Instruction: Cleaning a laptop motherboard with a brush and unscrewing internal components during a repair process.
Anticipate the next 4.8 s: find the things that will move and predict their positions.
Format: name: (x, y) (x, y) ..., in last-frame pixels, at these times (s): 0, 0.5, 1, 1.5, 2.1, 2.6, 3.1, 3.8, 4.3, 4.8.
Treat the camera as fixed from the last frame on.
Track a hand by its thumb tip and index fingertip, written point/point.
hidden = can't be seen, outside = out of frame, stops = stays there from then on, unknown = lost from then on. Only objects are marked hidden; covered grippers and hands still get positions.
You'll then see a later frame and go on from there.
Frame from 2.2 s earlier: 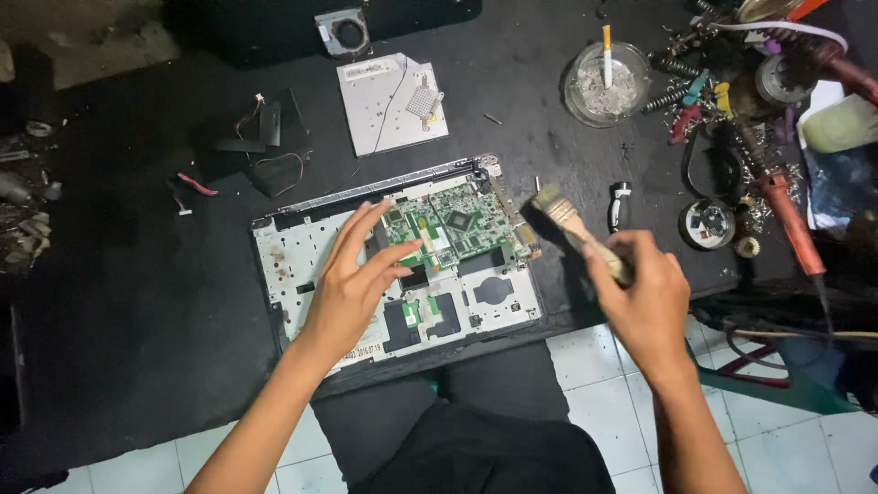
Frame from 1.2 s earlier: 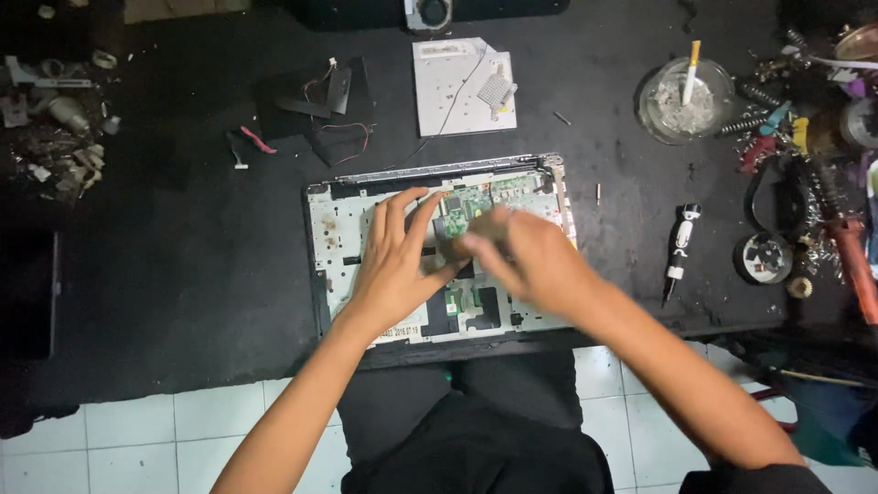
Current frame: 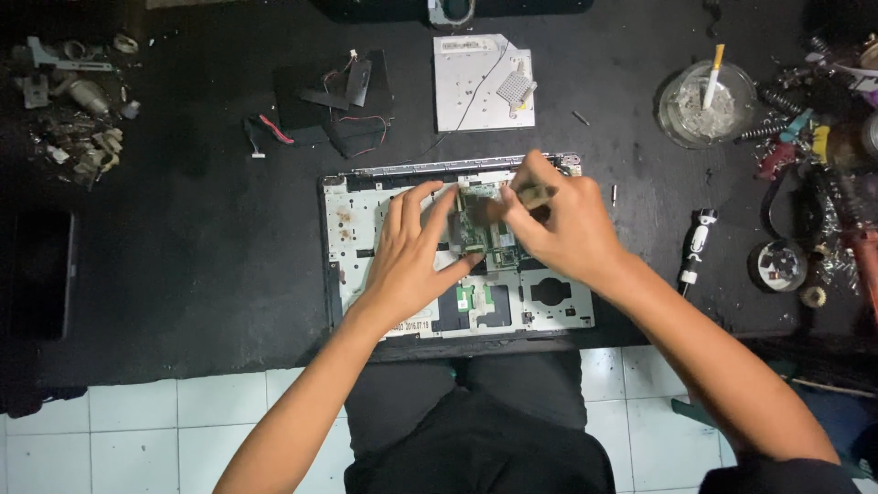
wooden-handled paintbrush: (513, 202) (569, 200) (590, 240) (662, 219) (657, 237) (516, 163) (525, 172) (514, 192) (512, 188) (534, 185)
left hand: (476, 258)/(455, 193) (477, 255)/(456, 190) (478, 256)/(461, 189) (481, 256)/(460, 189) (483, 258)/(459, 192) (456, 213)/(446, 212) (453, 200)/(446, 206) (464, 245)/(457, 218) (462, 243)/(449, 224) (462, 244)/(453, 214)
right hand: (504, 195)/(514, 199) (572, 198)/(581, 199) (589, 245)/(593, 239) (665, 196)/(663, 211) (685, 190)/(670, 222) (528, 176)/(503, 159) (542, 180)/(516, 167) (513, 187)/(509, 184) (513, 184)/(508, 180) (547, 176)/(540, 175)

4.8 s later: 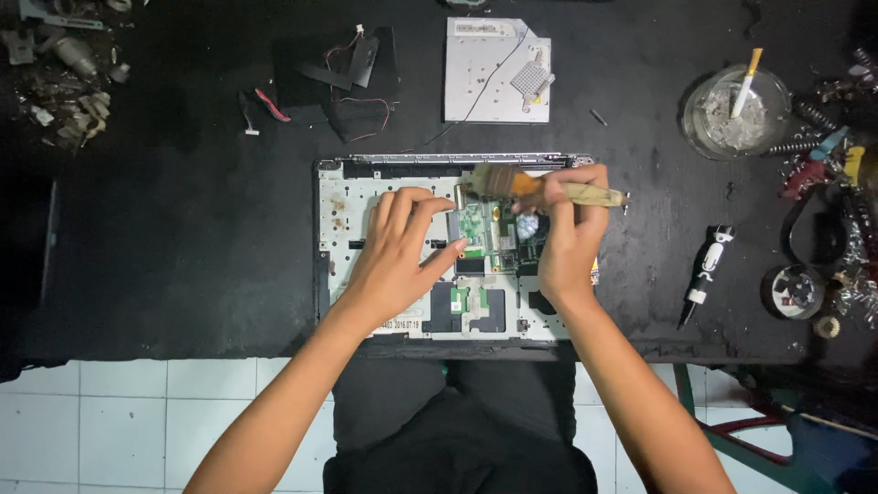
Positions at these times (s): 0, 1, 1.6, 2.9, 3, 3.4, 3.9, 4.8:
wooden-handled paintbrush: (540, 188) (539, 185) (525, 189) (546, 187) (547, 186) (555, 185) stops
left hand: (459, 245)/(451, 212) (457, 243)/(461, 206) (459, 245)/(444, 210) (461, 248)/(457, 216) (450, 233)/(459, 209) (428, 181)/(465, 194) (435, 173)/(460, 200) (465, 202)/(452, 199)
right hand: (555, 181)/(548, 178) (554, 178)/(550, 172) (534, 182)/(531, 178) (561, 177)/(548, 176) (563, 177)/(553, 173) (574, 178)/(564, 170) (578, 177)/(569, 169) (571, 176)/(562, 169)

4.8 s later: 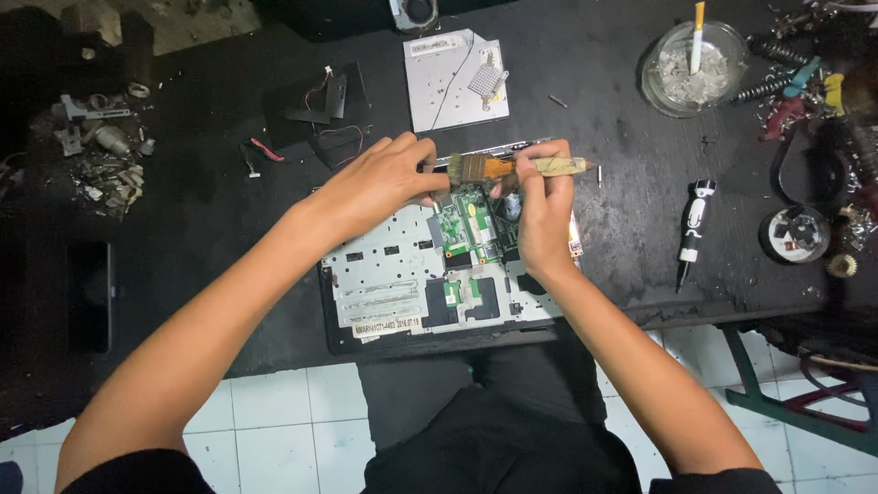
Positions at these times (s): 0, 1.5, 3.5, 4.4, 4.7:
wooden-handled paintbrush: (514, 167) (481, 195) (478, 188) (502, 195) (548, 193)
left hand: (439, 200)/(427, 200) (453, 268)/(426, 213) (331, 375)/(372, 427) (439, 242)/(424, 202) (443, 242)/(427, 204)
right hand: (527, 158)/(519, 153) (484, 186)/(475, 193) (481, 178)/(487, 189) (494, 198)/(493, 191) (541, 193)/(537, 196)

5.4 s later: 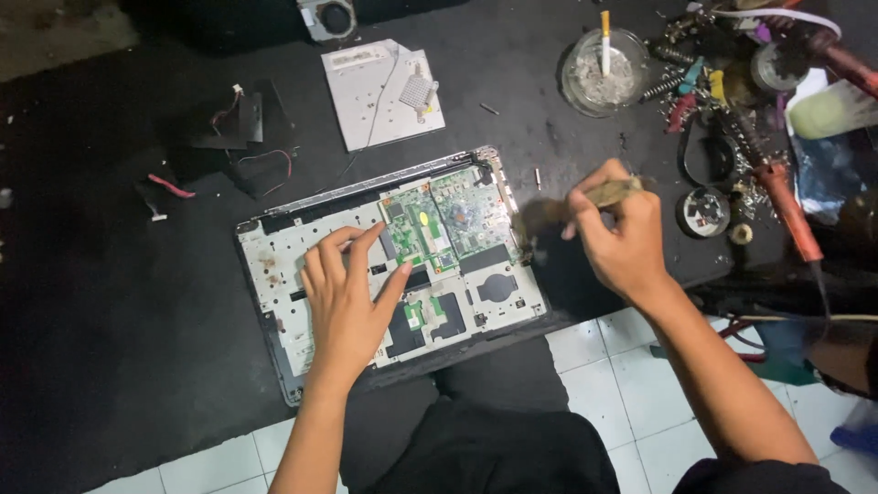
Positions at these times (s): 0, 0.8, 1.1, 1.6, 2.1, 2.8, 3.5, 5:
wooden-handled paintbrush: (576, 203) (526, 287) (528, 259) (485, 259) (457, 220) (484, 175) (448, 208) (451, 225)
right hand: (574, 189)/(568, 215) (528, 269)/(524, 272) (525, 247)/(520, 257) (480, 265)/(482, 262) (449, 224)/(451, 221) (479, 177)/(479, 172) (444, 207)/(443, 211) (448, 220)/(448, 227)

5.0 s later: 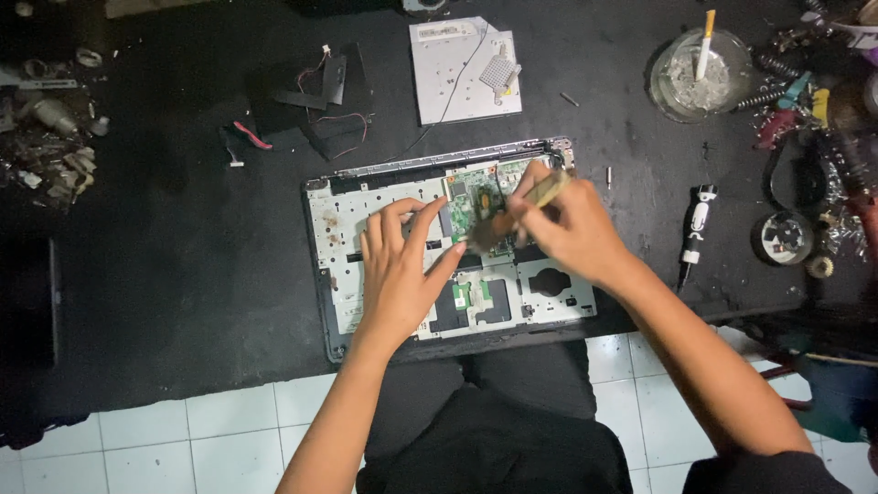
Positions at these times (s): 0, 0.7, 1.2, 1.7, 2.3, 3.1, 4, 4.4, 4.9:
wooden-handled paintbrush: (516, 211) (586, 165) (641, 139) (641, 197) (615, 298) (584, 277) (587, 203) stops
right hand: (514, 205)/(512, 213) (585, 159)/(580, 169) (640, 127)/(637, 134) (649, 178)/(640, 191) (631, 284)/(622, 296) (582, 266)/(580, 272) (582, 204)/(584, 200) (581, 196)/(578, 195) (584, 189)/(581, 191)

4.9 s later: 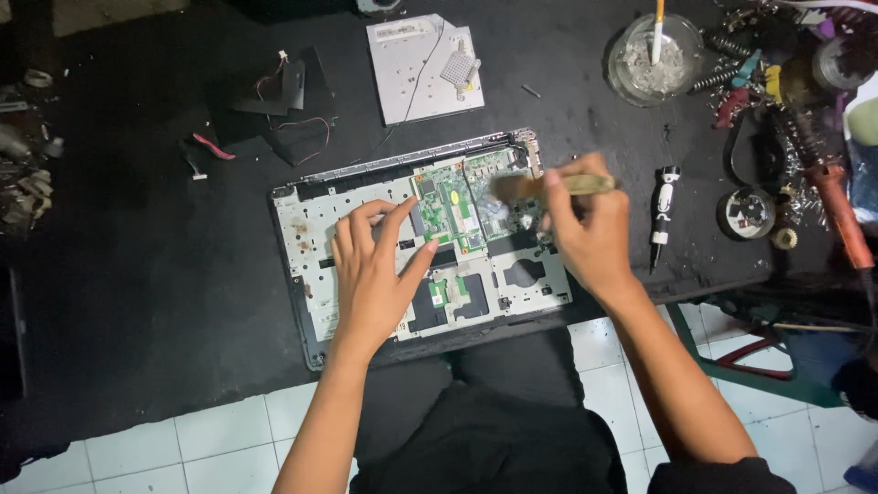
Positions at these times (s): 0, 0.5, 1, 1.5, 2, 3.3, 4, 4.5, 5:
wooden-handled paintbrush: (551, 187) (602, 180) (634, 262) (524, 217) (543, 222) (528, 212) (545, 205) (504, 248) (581, 311)
right hand: (549, 178)/(547, 180) (595, 174)/(593, 168) (627, 267)/(627, 263) (537, 231)/(514, 222) (560, 254)/(531, 215) (564, 224)/(514, 197) (575, 195)/(529, 198) (545, 269)/(494, 247) (601, 314)/(578, 303)

